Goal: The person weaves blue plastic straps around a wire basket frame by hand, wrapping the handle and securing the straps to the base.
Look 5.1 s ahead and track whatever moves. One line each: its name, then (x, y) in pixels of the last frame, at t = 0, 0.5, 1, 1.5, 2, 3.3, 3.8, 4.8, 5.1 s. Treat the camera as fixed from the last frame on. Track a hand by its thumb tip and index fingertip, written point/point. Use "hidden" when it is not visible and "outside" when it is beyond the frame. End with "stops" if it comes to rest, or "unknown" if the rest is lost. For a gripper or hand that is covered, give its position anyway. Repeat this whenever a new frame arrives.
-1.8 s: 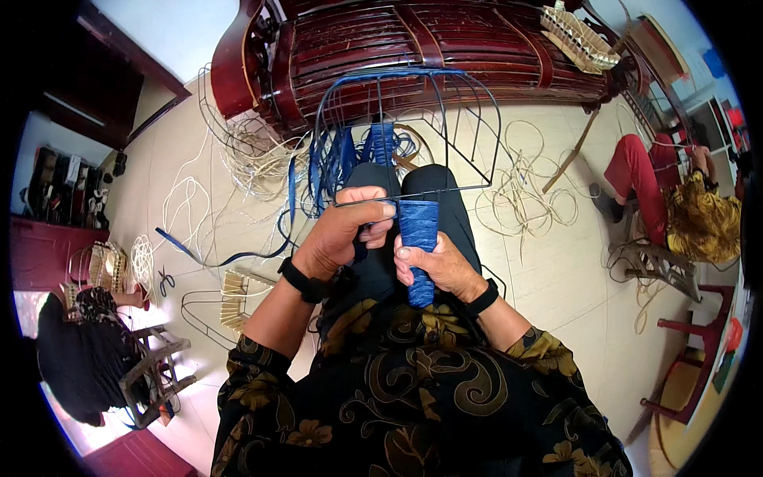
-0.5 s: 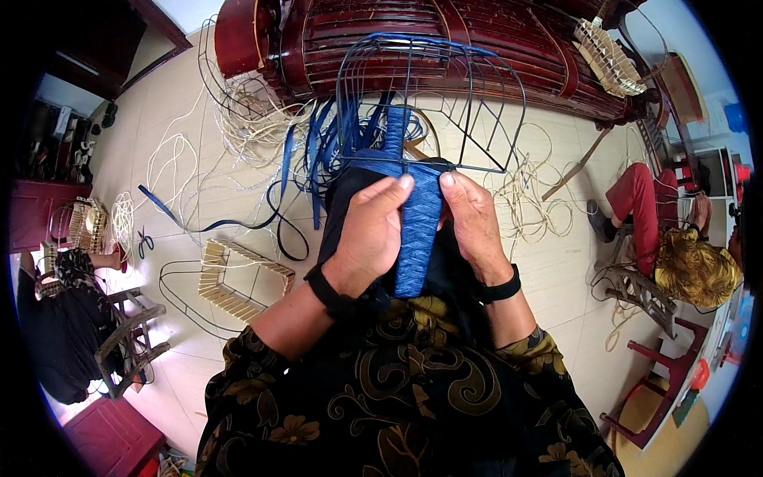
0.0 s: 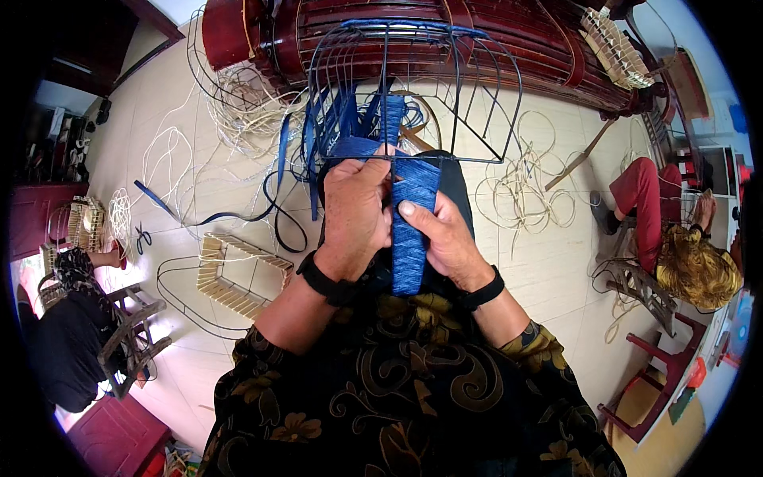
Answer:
wire basket frame with blue-wrapped handle: (414, 129) (397, 133) (398, 128) (409, 131) (419, 129) (436, 129) (446, 127) (446, 140) (450, 139)
long blue plastic strap: (358, 148) (347, 155) (345, 160) (352, 160) (359, 155) (382, 151) (396, 147) (402, 166) (407, 167)
left hand: (379, 158)/(394, 156) (361, 149)/(376, 168) (364, 157)/(374, 155) (372, 154)/(377, 153) (383, 162)/(396, 162) (427, 177)/(442, 184) (432, 175)/(449, 173) (415, 191)/(427, 180) (417, 193)/(431, 188)
right hand: (402, 203)/(393, 187) (382, 219)/(380, 219) (418, 166)/(411, 175) (416, 174)/(420, 186) (424, 167)/(425, 183) (439, 190)/(447, 167) (447, 186)/(458, 167) (440, 204)/(441, 205) (450, 207)/(458, 222)

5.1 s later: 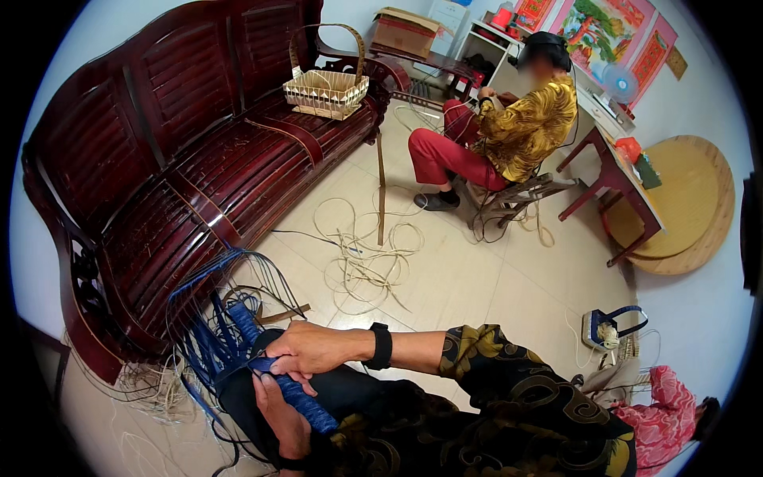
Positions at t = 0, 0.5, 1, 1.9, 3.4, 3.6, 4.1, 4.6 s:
wire basket frame with blue-wrapped handle: (242, 328) (244, 332) (249, 332) (240, 317) (228, 330) (228, 330) (226, 332) (220, 337)
long blue plastic strap: (238, 367) (240, 373) (248, 372) (230, 352) (220, 377) (220, 378) (217, 380) (215, 386)
left hand: (262, 373)/(271, 359) (269, 372)/(279, 361) (271, 368)/(289, 354) (253, 358)/(265, 341) (223, 369)/(239, 372) (223, 366)/(243, 374) (218, 375)/(234, 376) (219, 382)/(231, 383)
right hand: (276, 369)/(292, 369) (281, 375)/(284, 377) (279, 365)/(292, 367) (265, 344)/(258, 328) (256, 378)/(249, 371) (256, 384)/(249, 383) (258, 383)/(253, 381) (243, 358)/(255, 366)

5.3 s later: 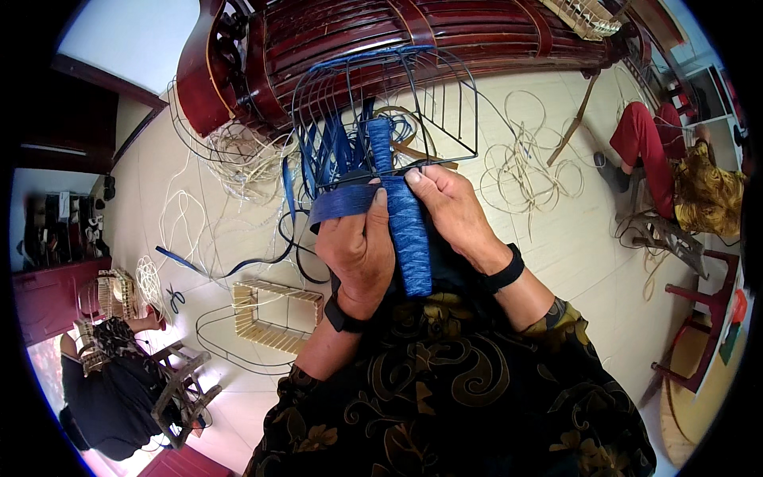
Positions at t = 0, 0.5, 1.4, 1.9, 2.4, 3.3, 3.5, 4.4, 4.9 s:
wire basket frame with blue-wrapped handle: (391, 144) (398, 147) (401, 142) (424, 145) (422, 142) (426, 144) (426, 145) (424, 143) (420, 145)
long blue plastic strap: (349, 200) (356, 200) (380, 188) (396, 174) (419, 172) (425, 179) (425, 201) (407, 195) (401, 198)
left hand: (380, 194)/(376, 185) (388, 199)/(384, 190) (418, 209)/(422, 185) (450, 201)/(457, 186) (413, 189)/(407, 184) (424, 171)/(445, 176) (420, 173)/(441, 178) (442, 194)/(436, 181) (431, 180)/(428, 181)
right hand: (409, 177)/(412, 197) (413, 183)/(415, 207) (434, 201)/(427, 179) (455, 186)/(452, 165) (473, 177)/(468, 181) (487, 186)/(475, 171) (472, 214)/(466, 204) (456, 177)/(453, 166) (453, 196)/(442, 179)

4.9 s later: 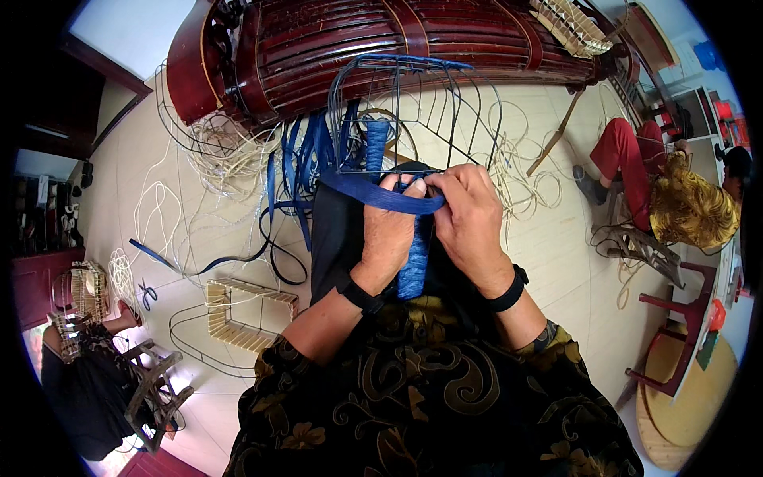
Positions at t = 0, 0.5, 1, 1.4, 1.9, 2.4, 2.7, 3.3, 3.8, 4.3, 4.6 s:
wire basket frame with blue-wrapped handle: (412, 147) (399, 148) (369, 159) (381, 164) (390, 167) (347, 171) (345, 171) (342, 169) (340, 172) (358, 167) (354, 170)
long blue plastic strap: (391, 199) (371, 188) (346, 202) (354, 198) (370, 203) (346, 208) (350, 203) (368, 192) (367, 196) (369, 198) (353, 202)
left hand: (421, 182)/(419, 184) (410, 182)/(414, 185) (385, 202)/(391, 200) (381, 203)/(396, 198) (378, 203)/(393, 187) (349, 212)/(354, 184) (346, 210)/(351, 181) (345, 206)/(346, 178) (346, 213)/(341, 181) (362, 206)/(358, 176) (359, 206)/(355, 177)
right hand: (443, 200)/(434, 182) (436, 189)/(426, 177) (400, 197)/(377, 189) (416, 198)/(396, 196) (437, 213)/(421, 202) (413, 203)/(404, 192) (428, 214)/(421, 190) (450, 208)/(444, 195) (471, 190)/(465, 191) (428, 201)/(425, 178) (392, 201)/(388, 185)

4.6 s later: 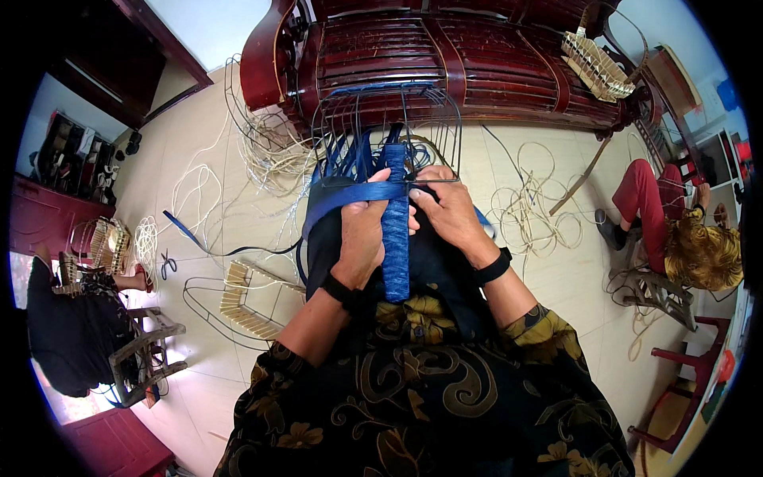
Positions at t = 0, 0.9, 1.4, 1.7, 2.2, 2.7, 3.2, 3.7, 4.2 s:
wire basket frame with blue-wrapped handle: (389, 162) (386, 158) (386, 159) (365, 163) (381, 157) (373, 160) (387, 157) (390, 160) (356, 159)
long blue plastic strap: (384, 191) (401, 189) (398, 190) (427, 198) (389, 188) (443, 207) (389, 189) (462, 210) (466, 250)
left hand: (388, 190)/(388, 171) (385, 186)/(386, 170) (381, 188)/(381, 170) (365, 188)/(367, 171) (377, 189)/(378, 170) (373, 188)/(375, 172) (381, 190)/(384, 173) (386, 187)/(386, 170) (341, 179)/(349, 165)
right hand: (417, 194)/(415, 182) (459, 188)/(462, 172) (458, 201)/(458, 198) (619, 271)/(621, 270) (416, 199)/(417, 186) (634, 293)/(637, 294) (425, 203)/(427, 188) (620, 285)/(620, 290) (638, 385)/(637, 391)

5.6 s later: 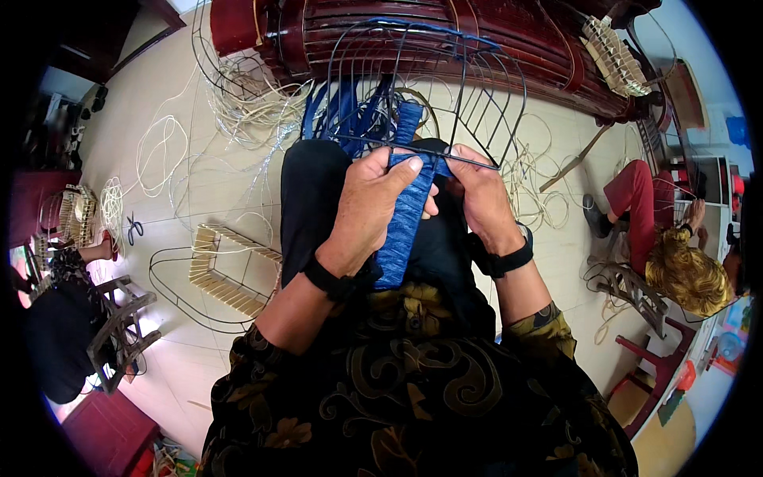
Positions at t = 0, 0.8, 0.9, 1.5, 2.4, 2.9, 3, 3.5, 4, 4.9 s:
wire basket frame with blue-wrapped handle: (420, 125) (426, 117) (426, 117) (428, 123) (421, 127) (419, 122) (425, 122) (423, 140) (402, 131) (413, 130)
long blue plastic strap: (442, 166) (446, 157) (445, 157) (443, 164) (437, 158) (437, 155) (444, 163) (463, 190) (457, 180) (440, 164)
left hand: (417, 159)/(423, 163) (414, 159)/(420, 152) (414, 158)/(420, 152) (412, 161)/(424, 155) (411, 152)/(421, 153) (412, 148)/(423, 150) (420, 153)/(431, 154) (421, 185)/(428, 190) (410, 164)/(414, 175) (423, 155)/(424, 158)
right hand: (446, 154)/(438, 161) (444, 152)/(437, 153) (444, 151)/(437, 151) (441, 159)/(440, 164) (436, 149)/(436, 140) (441, 154)/(441, 156) (450, 160)/(454, 165) (479, 183)/(485, 201) (478, 192)/(486, 184) (453, 170)/(464, 177)

